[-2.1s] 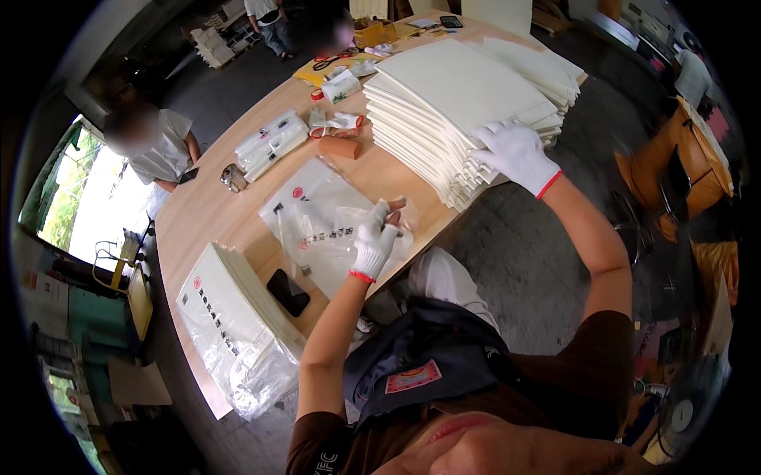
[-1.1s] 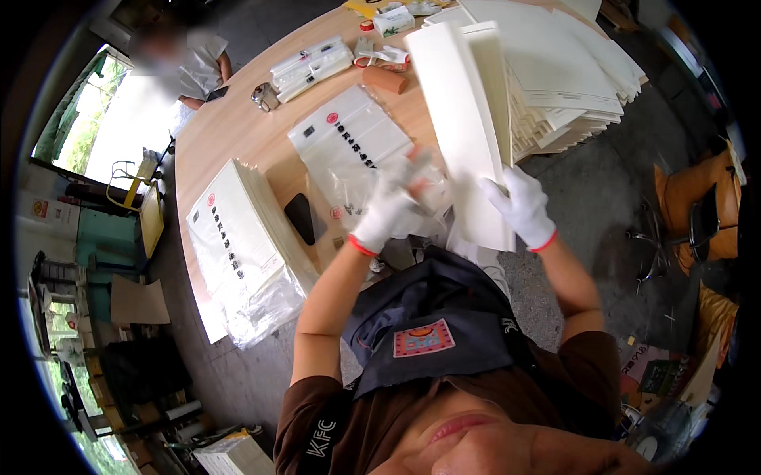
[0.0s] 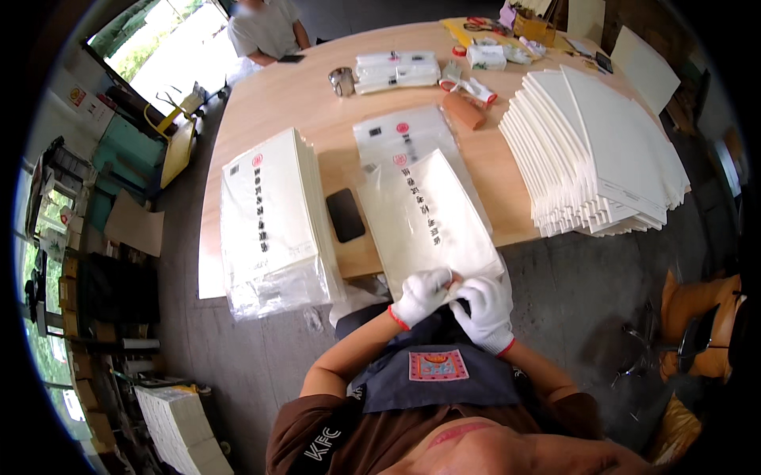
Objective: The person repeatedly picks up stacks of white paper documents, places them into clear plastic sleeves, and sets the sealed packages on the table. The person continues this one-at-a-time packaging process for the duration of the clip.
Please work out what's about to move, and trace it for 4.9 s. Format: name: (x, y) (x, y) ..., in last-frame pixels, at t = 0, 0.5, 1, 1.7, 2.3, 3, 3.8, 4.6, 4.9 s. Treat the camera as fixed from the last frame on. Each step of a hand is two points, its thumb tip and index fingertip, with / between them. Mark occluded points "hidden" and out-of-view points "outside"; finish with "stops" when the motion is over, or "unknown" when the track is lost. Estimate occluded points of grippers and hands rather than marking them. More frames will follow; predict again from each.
white paper document set: (430, 223) (421, 266) (420, 228) (260, 185) (264, 205) stops
clear printed plastic sleeve: (423, 216) (422, 261) (422, 239) (265, 196) (264, 217) stops
clear printed plastic sleeve: (414, 154) (414, 154) (414, 154) (414, 154) (414, 154) (418, 176) (418, 180) (475, 221) (444, 190)
left hand: (450, 284)/(456, 279) (385, 348)/(377, 351) (376, 340)/(372, 338) (221, 285)/(221, 272) (385, 288)/(382, 287) (438, 230)/(435, 229) (425, 191)/(429, 187) (512, 318)/(533, 311) (463, 226)/(473, 213)
right hand: (455, 306)/(460, 289) (485, 333)/(493, 331) (487, 331)/(490, 334) (333, 231)/(337, 242) (390, 305)/(400, 311) (451, 242)/(452, 253) (438, 208)/(440, 212) (450, 231)/(452, 230) (530, 227)/(536, 219)

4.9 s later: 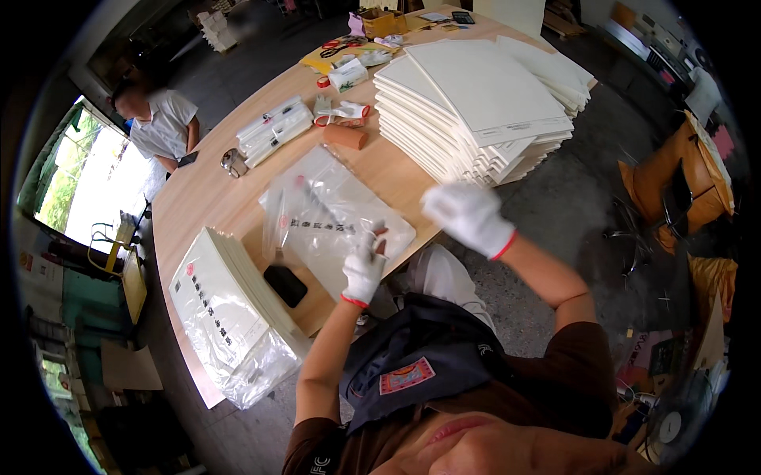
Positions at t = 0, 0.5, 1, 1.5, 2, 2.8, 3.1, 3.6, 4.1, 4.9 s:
white paper document set: (487, 89) (473, 91) (431, 185) (371, 214) (402, 262) (349, 277) (358, 286) (347, 265) (328, 261) (212, 300)
clear printed plastic sleeve: (337, 226) (348, 219) (348, 261) (321, 253) (292, 256) (330, 271) (344, 276) (348, 276) (333, 274) (217, 311)
left hand: (380, 243)/(382, 227) (441, 165)/(447, 154) (399, 222)/(384, 191) (268, 217)/(288, 194) (383, 301)/(379, 280) (406, 311)/(402, 304) (347, 355)/(341, 358) (358, 361)/(354, 364) (326, 334)/(324, 337) (350, 322)/(348, 317)
right hand: (430, 214)/(433, 204) (487, 144)/(494, 141) (458, 216)/(452, 183) (446, 247)/(451, 238) (418, 262)/(423, 260) (415, 277)/(407, 253) (431, 302)/(443, 299) (443, 302)/(454, 304) (400, 304)/(393, 304) (364, 337)/(376, 336)

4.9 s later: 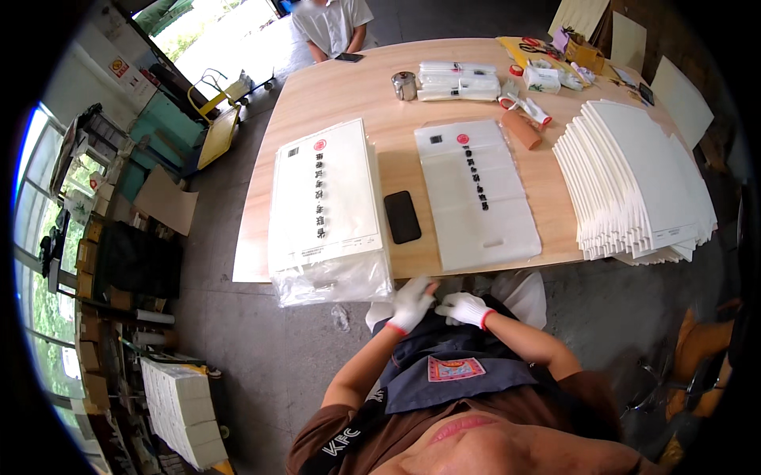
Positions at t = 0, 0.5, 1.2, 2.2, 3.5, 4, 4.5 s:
white paper document set: (648, 172) (648, 172) (648, 172) (664, 178) (519, 270) (497, 240) (470, 273)
clear printed plastic sleeve: (478, 190) (483, 191) (506, 193) (568, 218) (525, 222) (493, 229) (477, 271)
left hand: (433, 290)/(433, 283) (482, 231)/(486, 231) (534, 224)/(544, 216) (587, 218)/(595, 213) (499, 318)/(515, 313) (496, 280)/(502, 275) (424, 352)/(417, 354)
right hand: (437, 310)/(446, 316) (492, 289)/(491, 297) (537, 224)/(524, 218) (652, 237)/(656, 230) (545, 268)/(533, 271) (500, 300)/(511, 280) (519, 351)/(527, 354)

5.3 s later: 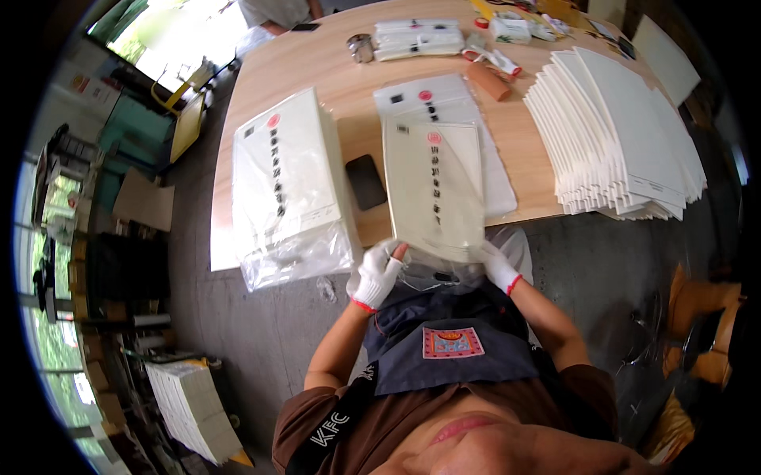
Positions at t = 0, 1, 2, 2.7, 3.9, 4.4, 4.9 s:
white paper document set: (435, 190) (279, 173) stops
clear printed plastic sleeve: (436, 204) (278, 185) stops
white paper document set: (630, 125) (630, 125) (630, 125) (635, 130) (579, 139) (506, 229) (476, 185)
clear printed plastic sleeve: (440, 116) (443, 148) (445, 151) (466, 157) (482, 187) (440, 179) (464, 162)
left hand: (405, 252)/(401, 254) (458, 210)/(451, 202) (503, 194)/(512, 183) (493, 201)/(501, 192) (532, 243)/(536, 194) (477, 249)/(494, 232) (523, 232)/(536, 224)
right hand: (471, 245)/(465, 240) (439, 275)/(447, 279) (481, 198)/(480, 198) (593, 197)/(601, 187) (559, 211)/(566, 204) (526, 240)/(528, 241) (472, 207)/(472, 188)

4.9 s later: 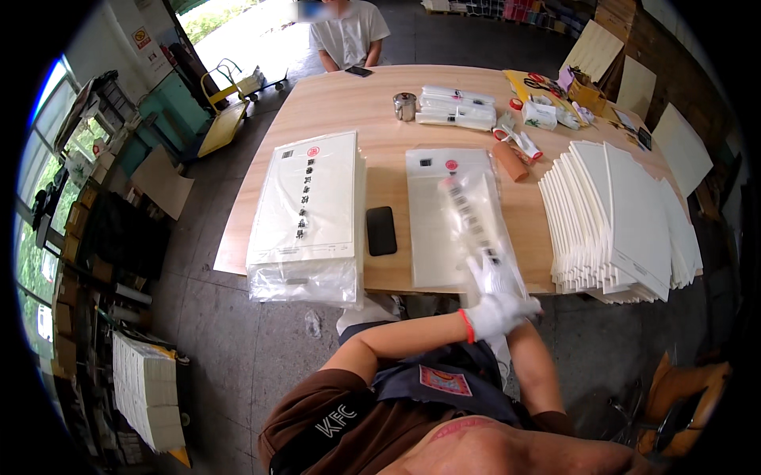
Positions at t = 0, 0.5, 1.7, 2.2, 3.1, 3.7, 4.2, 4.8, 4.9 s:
white paper document set: (482, 255) (448, 275) (442, 261) (452, 251) (309, 195) stops
clear printed plastic sleeve: (476, 232) (450, 263) (441, 273) (452, 265) (306, 206) stops
clear printed plastic sleeve: (449, 211) (449, 211) (449, 211) (449, 211) (449, 211) (465, 215) (471, 219) (489, 237) (511, 256)
left hand: (515, 302)/(528, 296) (402, 322)/(402, 317) (359, 342)/(354, 340) (414, 281)/(409, 287) (343, 304)/(347, 305) (465, 265)/(464, 262) (461, 241)/(460, 243) (515, 269)/(531, 260) (518, 314)/(535, 309)
right hand: (473, 274)/(477, 257) (493, 318)/(500, 317) (479, 302)/(475, 300) (489, 318)/(475, 316) (375, 320)/(389, 305) (464, 331)/(464, 335) (469, 241)/(466, 241) (484, 250)/(485, 245) (470, 249)/(474, 239)

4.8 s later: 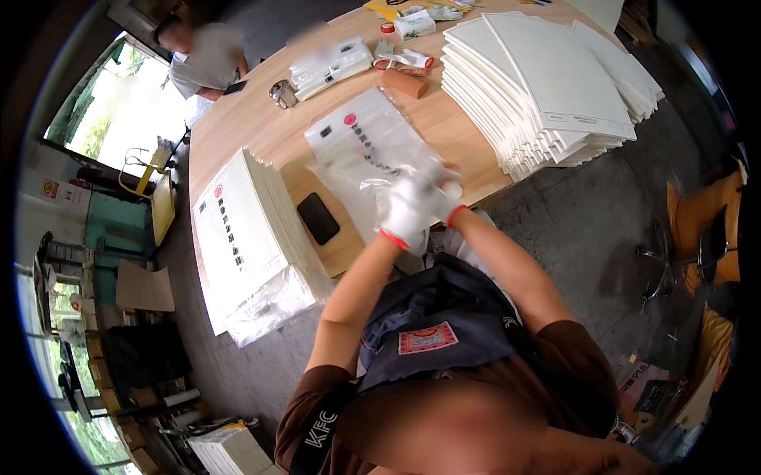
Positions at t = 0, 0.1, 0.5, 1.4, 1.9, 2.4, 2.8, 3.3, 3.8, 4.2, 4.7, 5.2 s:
white paper document set: (559, 74) (559, 74) (559, 74) (493, 150) (478, 159) (433, 210) (403, 207) (396, 240) (387, 199) (370, 203) (237, 232) (237, 238)
clear printed plastic sleeve: (386, 178) (412, 185) (379, 170) (394, 196) (411, 191) (397, 180) (377, 199) (386, 225) (388, 209) (372, 216) (239, 244) (239, 250)
left hand: (444, 187)/(455, 170) (471, 229)/(484, 217) (425, 190)/(427, 178) (444, 162)/(437, 149) (368, 154)/(384, 140) (447, 256)/(457, 254) (437, 231)/(446, 214) (381, 317)/(375, 319) (380, 320)/(380, 316) (358, 269)/(360, 271) (231, 317)/(240, 314) (406, 220)/(398, 216)
right hand: (416, 182)/(416, 176) (401, 190)/(401, 177) (469, 180)/(474, 164) (548, 178)/(550, 149) (507, 211)/(510, 201) (449, 213)/(443, 202) (427, 250)/(423, 233) (474, 275)/(482, 271) (486, 281)/(491, 283) (429, 247)/(421, 246) (289, 264)/(307, 263) (403, 282)/(409, 288)

